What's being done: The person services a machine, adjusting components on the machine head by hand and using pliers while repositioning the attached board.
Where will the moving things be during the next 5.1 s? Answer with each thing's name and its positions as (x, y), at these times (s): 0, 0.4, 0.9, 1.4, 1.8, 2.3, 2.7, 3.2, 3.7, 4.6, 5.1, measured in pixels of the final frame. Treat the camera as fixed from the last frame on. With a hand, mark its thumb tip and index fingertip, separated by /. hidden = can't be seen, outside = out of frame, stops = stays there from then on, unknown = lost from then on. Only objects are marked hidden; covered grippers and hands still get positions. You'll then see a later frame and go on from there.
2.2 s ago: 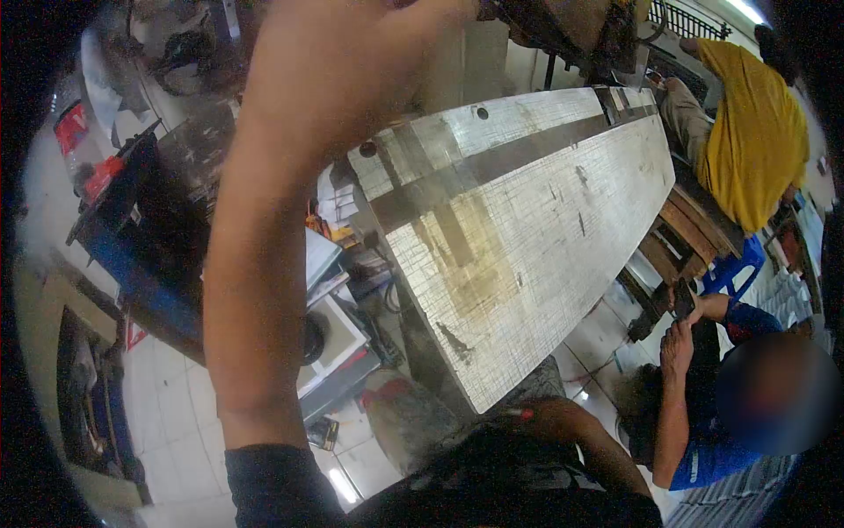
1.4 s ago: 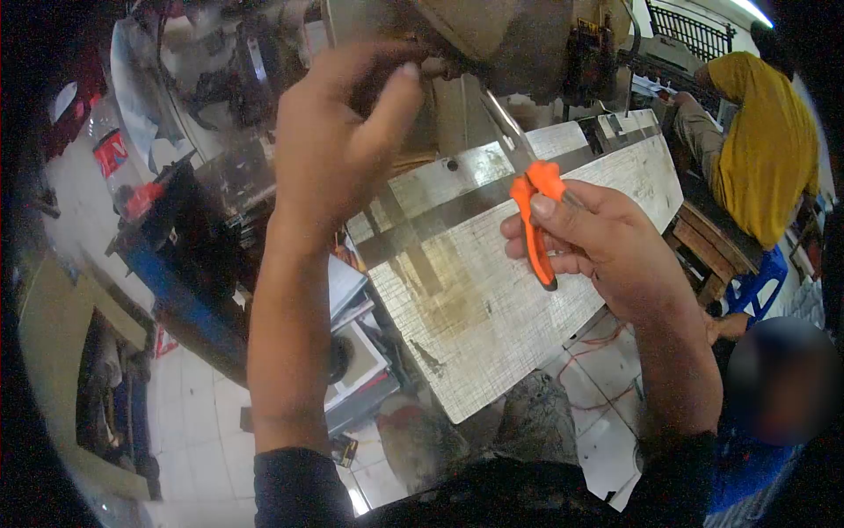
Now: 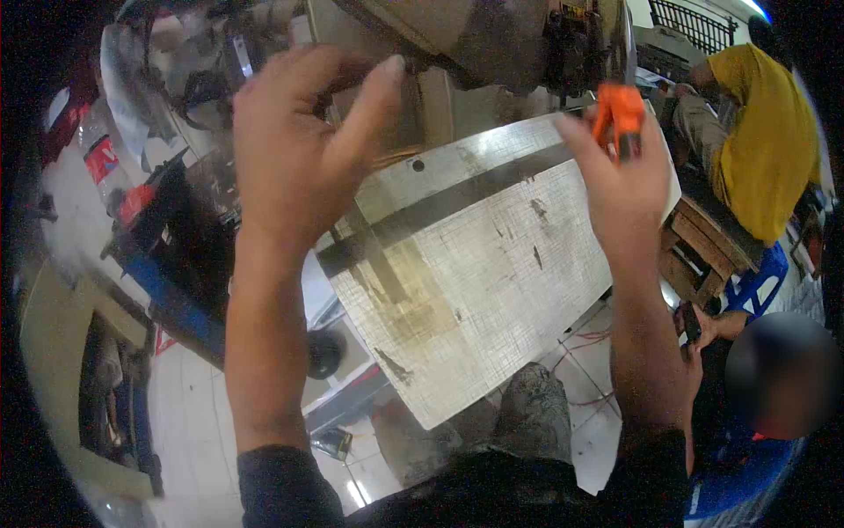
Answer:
orange-handled needle-nose pliers: (618, 106) (577, 56) (571, 50) (567, 50) (568, 50) (569, 51) (568, 50) (569, 49) (570, 47) (600, 137) (592, 134)
left hand: (380, 72)/(362, 68) (481, 123)/(463, 131) (439, 72)/(433, 84) (433, 75)/(432, 87) (427, 82)/(421, 88) (412, 65)/(409, 69) (419, 66)/(414, 68) (417, 54)/(416, 65) (436, 68)/(428, 70) (445, 81)/(441, 96) (448, 91)/(434, 93)
right hand: (561, 117)/(592, 124) (530, 82)/(569, 78) (536, 81)/(570, 61) (535, 83)/(567, 56) (535, 81)/(570, 54) (537, 81)/(568, 54) (538, 80)/(569, 53) (536, 82)/(567, 57) (539, 78)/(571, 51) (599, 162)/(594, 158) (593, 158)/(593, 152)

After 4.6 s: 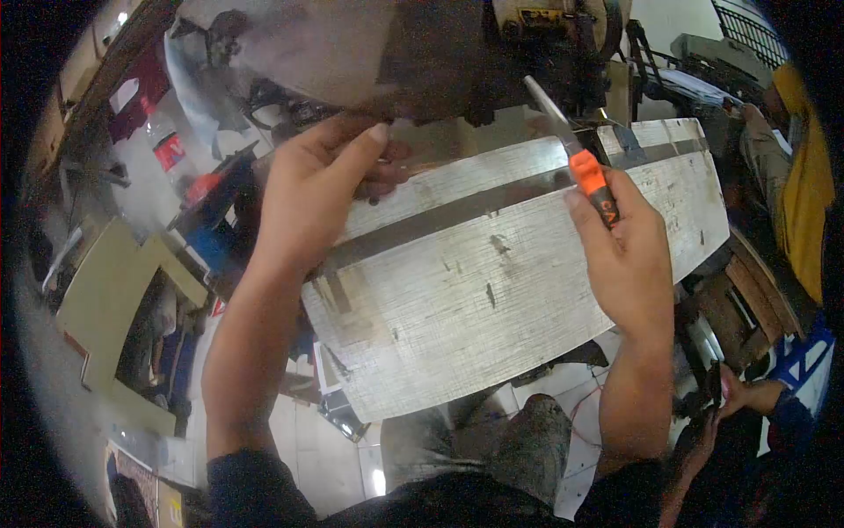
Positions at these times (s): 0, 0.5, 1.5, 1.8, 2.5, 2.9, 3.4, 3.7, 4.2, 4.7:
orange-handled needle-nose pliers: (583, 165) (571, 161) (578, 169) (571, 171) (587, 181) (587, 188) (591, 202) (578, 219) (555, 160) (575, 164)
left hand: (378, 126)/(391, 136) (379, 135)/(387, 132) (374, 139)/(385, 125) (372, 143)/(381, 124) (367, 220)/(356, 200) (366, 225)/(355, 202) (372, 218)/(363, 195) (363, 226)/(357, 204) (361, 245)/(345, 226) (365, 231)/(350, 218)
right hand: (573, 196)/(579, 190) (564, 191)/(577, 182) (567, 198)/(572, 174) (556, 195)/(569, 196) (568, 198)/(589, 213) (567, 205)/(587, 223) (572, 219)/(589, 207) (569, 238)/(585, 215) (545, 168)/(565, 176) (562, 175)/(585, 168)

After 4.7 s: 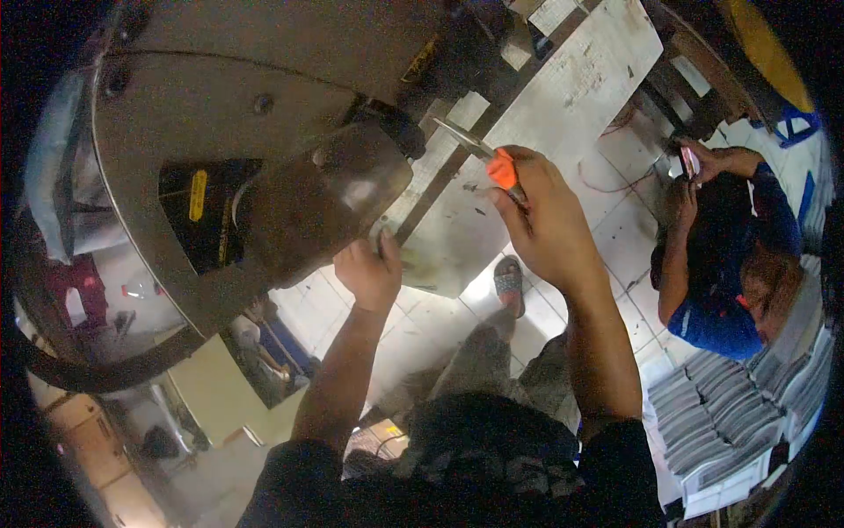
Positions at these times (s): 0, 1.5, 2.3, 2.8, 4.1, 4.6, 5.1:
orange-handled needle-nose pliers: (500, 168) (511, 154) (487, 170) (485, 170) (478, 172) (480, 168) (496, 172)
left hand: (383, 230)/(367, 229) (375, 228)/(364, 219) (380, 227)/(368, 224) (377, 229)/(362, 225) (375, 230)/(362, 227) (369, 221)/(358, 216) (443, 155)/(438, 139)
right hand: (495, 193)/(508, 160) (504, 170)/(506, 147) (485, 184)/(485, 175) (487, 180)/(482, 166) (479, 186)/(480, 165) (476, 184)/(481, 183) (494, 192)/(509, 183)

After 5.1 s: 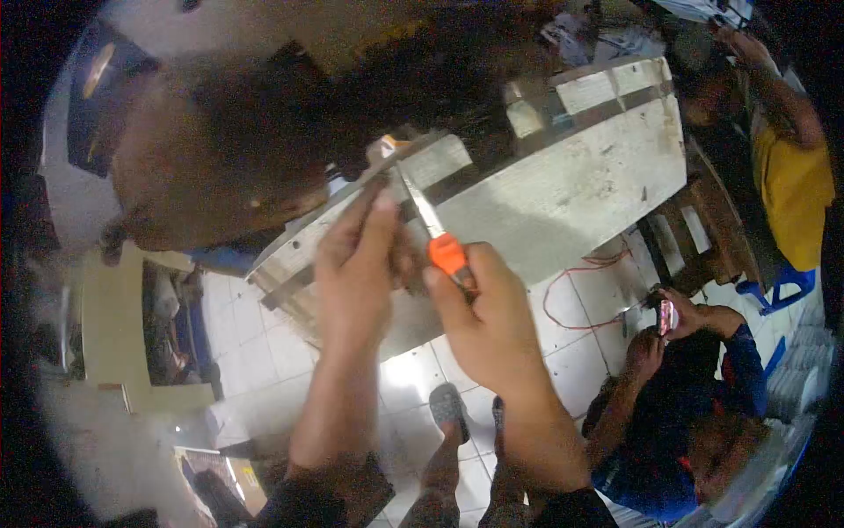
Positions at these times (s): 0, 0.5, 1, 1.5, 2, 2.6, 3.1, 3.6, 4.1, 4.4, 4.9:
orange-handled needle-nose pliers: (444, 251) (521, 247) (539, 285) (554, 314) (548, 303) (531, 309) (533, 314) (529, 328) (532, 333) (528, 361) (555, 267)
left hand: (388, 201)/(395, 185) (376, 163)/(396, 150) (372, 148)/(397, 138) (379, 152)/(397, 135) (378, 189)/(408, 168) (382, 155)/(413, 162) (385, 195)/(391, 222) (402, 224)/(408, 245) (399, 236)/(407, 252) (407, 234)/(417, 250) (382, 225)/(398, 233)
right hand: (431, 275)/(455, 272) (503, 268)/(498, 265) (523, 310)/(525, 294) (541, 328)/(540, 313) (533, 317)/(536, 300) (518, 323)/(520, 305) (508, 324)/(518, 300) (510, 327)/(517, 309) (516, 327)/(519, 314) (518, 355)/(514, 347) (549, 276)/(551, 269)

